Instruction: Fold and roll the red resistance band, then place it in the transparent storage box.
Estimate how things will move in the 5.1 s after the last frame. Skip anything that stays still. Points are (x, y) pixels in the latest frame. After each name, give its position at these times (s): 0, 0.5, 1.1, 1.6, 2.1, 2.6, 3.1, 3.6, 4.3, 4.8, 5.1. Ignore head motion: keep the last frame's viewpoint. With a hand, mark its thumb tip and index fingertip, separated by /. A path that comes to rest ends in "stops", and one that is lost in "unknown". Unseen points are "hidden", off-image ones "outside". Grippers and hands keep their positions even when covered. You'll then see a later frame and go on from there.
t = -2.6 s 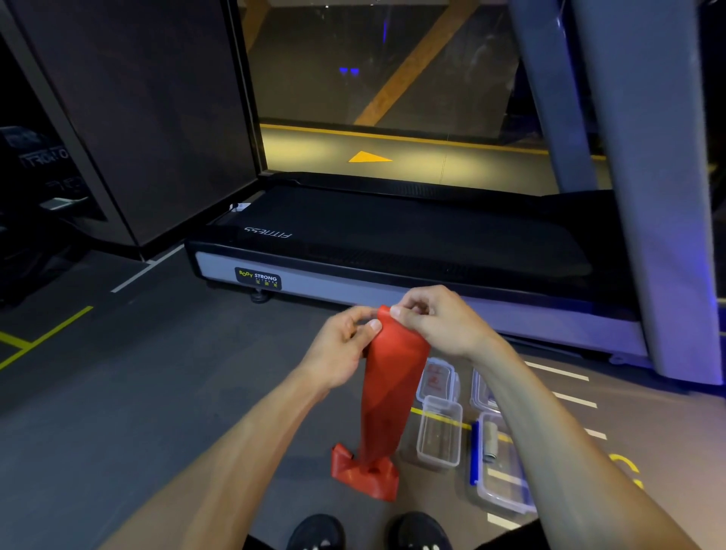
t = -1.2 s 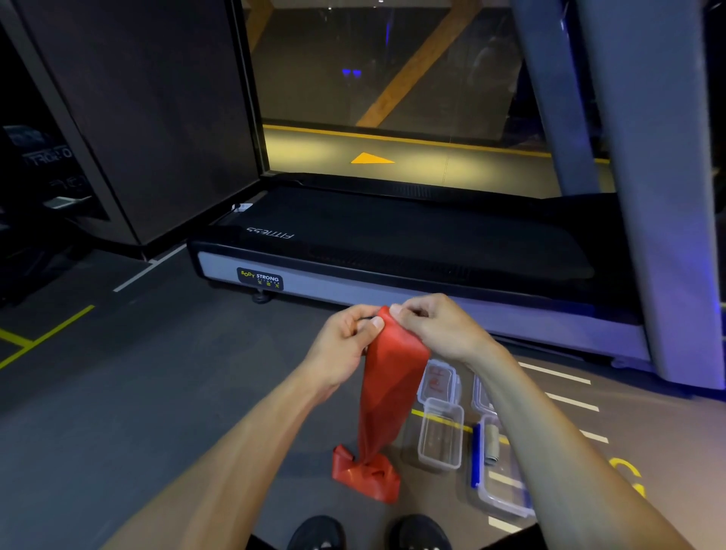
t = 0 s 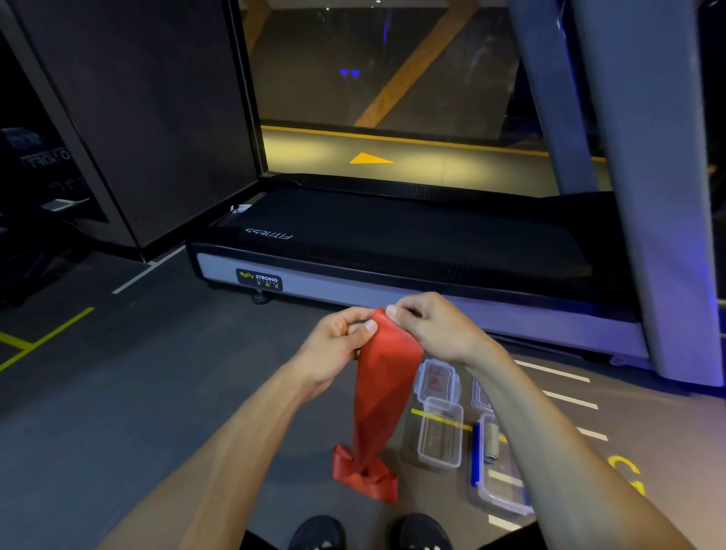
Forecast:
left hand: (377, 325)/(389, 319) (377, 325)/(389, 322) (374, 329)/(384, 303) (371, 314)/(380, 324) (374, 325)/(383, 307) (369, 323)/(380, 321) (372, 336)/(384, 325) (372, 333)/(381, 302) (375, 322)/(389, 327) (372, 327)/(379, 298) (376, 329)/(387, 319)
right hand: (385, 307)/(404, 333) (378, 318)/(389, 320) (383, 303)/(388, 327) (380, 318)/(384, 315) (384, 314)/(389, 311) (385, 307)/(401, 331) (388, 321)/(395, 313) (391, 314)/(393, 326) (391, 302)/(399, 323) (394, 299)/(422, 330) (404, 297)/(435, 326)

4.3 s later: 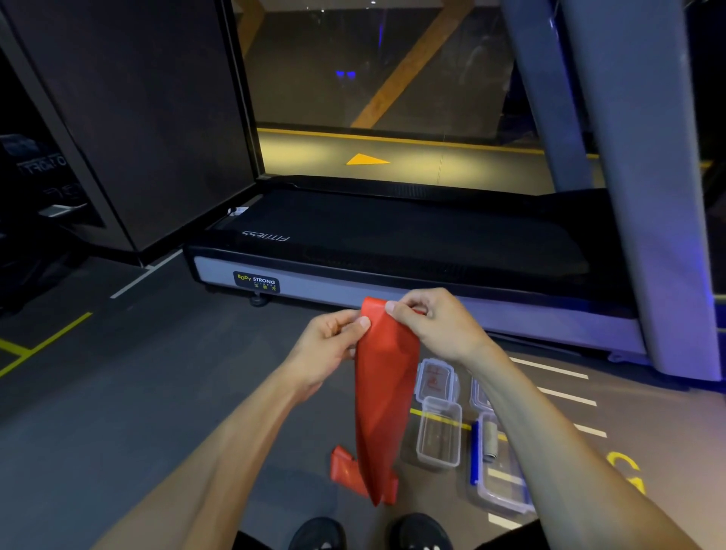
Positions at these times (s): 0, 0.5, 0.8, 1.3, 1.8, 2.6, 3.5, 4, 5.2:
left hand: (368, 322)/(383, 327) (366, 327)/(372, 298) (369, 329)/(380, 319) (370, 324)/(383, 321) (366, 334)/(374, 307) (365, 325)/(379, 327) (374, 322)/(388, 312) (374, 327)/(386, 332) (384, 327)/(392, 307)
right hand: (384, 302)/(392, 322) (387, 299)/(415, 329) (396, 297)/(428, 325) (387, 317)/(395, 332) (389, 304)/(404, 336) (387, 316)/(391, 322) (392, 300)/(394, 315) (385, 316)/(389, 323) (390, 302)/(405, 337)

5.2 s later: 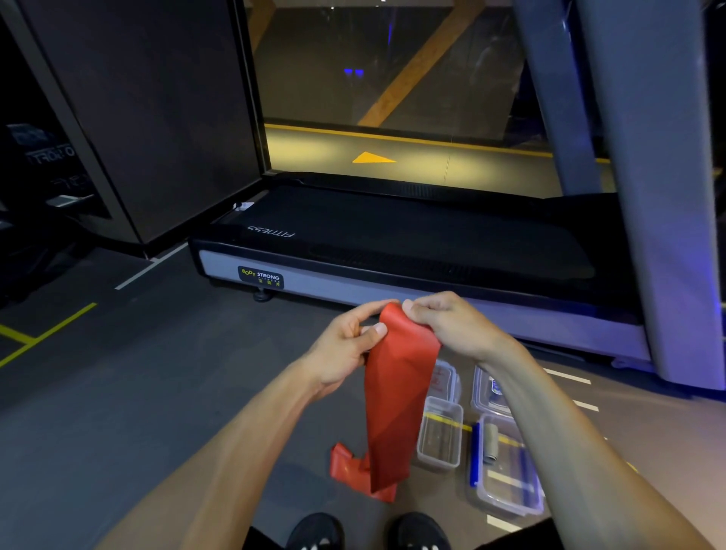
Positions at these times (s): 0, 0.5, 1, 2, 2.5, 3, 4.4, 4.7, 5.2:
red resistance band: (398, 387) (391, 381) (401, 377) (396, 360) (401, 361) (400, 357) (391, 381) (392, 376) (388, 382)
left hand: (391, 325)/(399, 306) (382, 321)/(394, 325) (386, 330)/(399, 312) (375, 331)/(385, 317) (373, 339)/(395, 332) (386, 324)/(390, 335) (386, 330)/(392, 338) (386, 330)/(390, 338) (384, 329)/(390, 320)
right hand: (398, 300)/(412, 336) (387, 325)/(394, 322) (392, 309)/(397, 324) (398, 308)/(403, 301) (401, 291)/(407, 287) (407, 284)/(411, 296) (394, 299)/(397, 333) (393, 299)/(391, 329) (386, 302)/(387, 338)

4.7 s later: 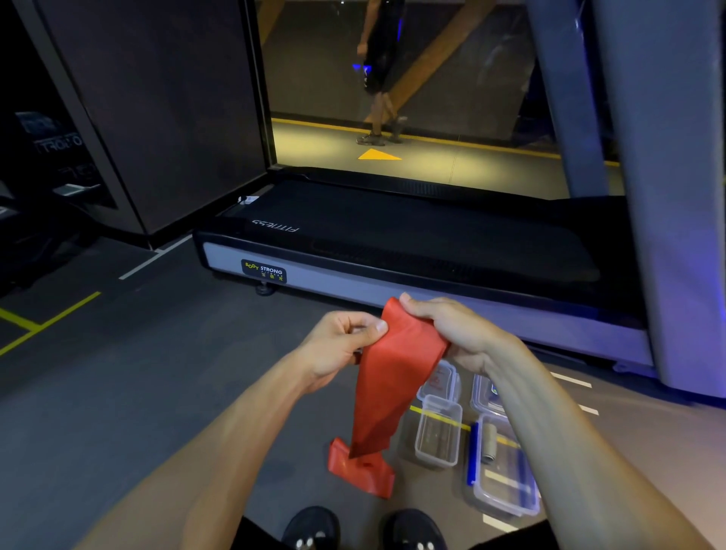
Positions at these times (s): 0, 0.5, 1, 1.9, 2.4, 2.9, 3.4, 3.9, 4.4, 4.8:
left hand: (387, 327)/(392, 335) (386, 325)/(392, 316) (386, 332)/(393, 315) (386, 333)/(392, 317) (386, 333)/(391, 329) (389, 323)/(386, 330) (384, 332)/(386, 324) (387, 330)/(384, 323) stops
right hand: (396, 295)/(393, 326) (388, 298)/(388, 334) (391, 309)/(396, 319) (397, 324)/(390, 330) (393, 326)/(395, 321) (388, 321)/(390, 331) (399, 316)/(404, 320) (395, 313)/(396, 340) (386, 310)/(392, 318) (390, 298)/(404, 332)

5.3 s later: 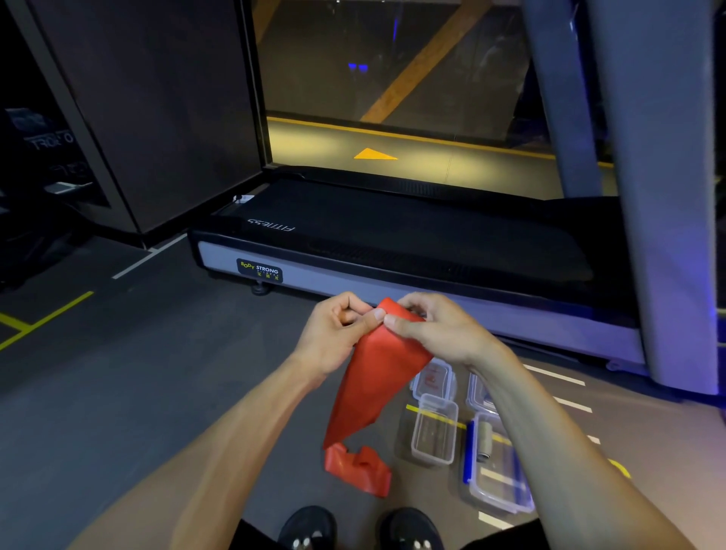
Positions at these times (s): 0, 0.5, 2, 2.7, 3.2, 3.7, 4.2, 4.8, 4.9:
red resistance band: (377, 367) (392, 360) (399, 332) (401, 327) (395, 312) (395, 316) (397, 312) (405, 316) (406, 316)
left hand: (382, 314)/(374, 321) (382, 326)/(378, 312) (359, 392)/(355, 378) (337, 358)/(335, 373) (325, 320)/(313, 334) (332, 326)/(339, 354) (336, 331)/(329, 347) (336, 351)/(336, 354) (337, 352)/(335, 354)
right hand: (382, 316)/(388, 319) (396, 303)/(392, 306) (398, 274)/(398, 292) (434, 259)/(428, 286) (442, 255)/(434, 272) (439, 254)/(433, 268) (439, 251)/(440, 274) (451, 256)/(458, 280) (452, 257)/(458, 280)

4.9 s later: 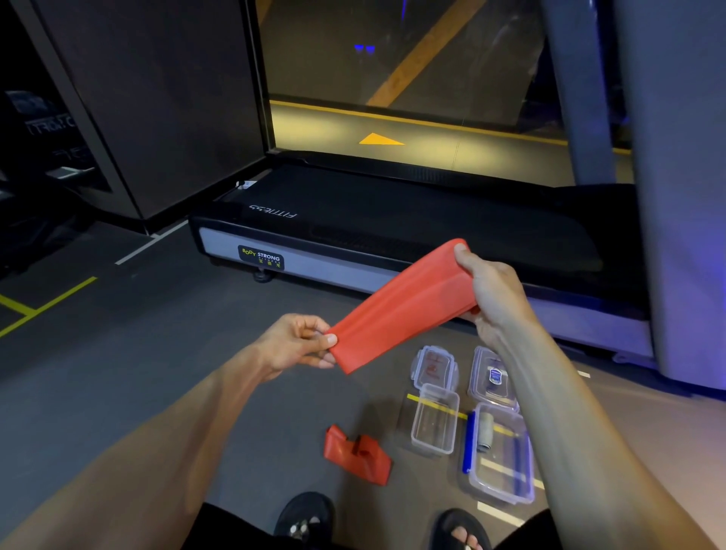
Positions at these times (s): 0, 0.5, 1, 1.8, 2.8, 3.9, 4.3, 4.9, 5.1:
red resistance band: (405, 306) (408, 305) (408, 293) (391, 295) (395, 294) (392, 298) (393, 297) (395, 302) (393, 304)
left hand: (334, 342)/(332, 344) (335, 342)/(336, 339) (332, 313)/(324, 318) (312, 295)/(323, 298) (320, 283)/(327, 285) (329, 281)/(336, 284) (334, 281)/(341, 284) stops
right hand: (455, 244)/(460, 269) (454, 241)/(447, 267) (461, 241)/(439, 257) (455, 255)/(427, 268) (454, 254)/(425, 273) (442, 254)/(417, 274) (449, 254)/(423, 275) (420, 266)/(410, 279) (421, 270)/(409, 279)

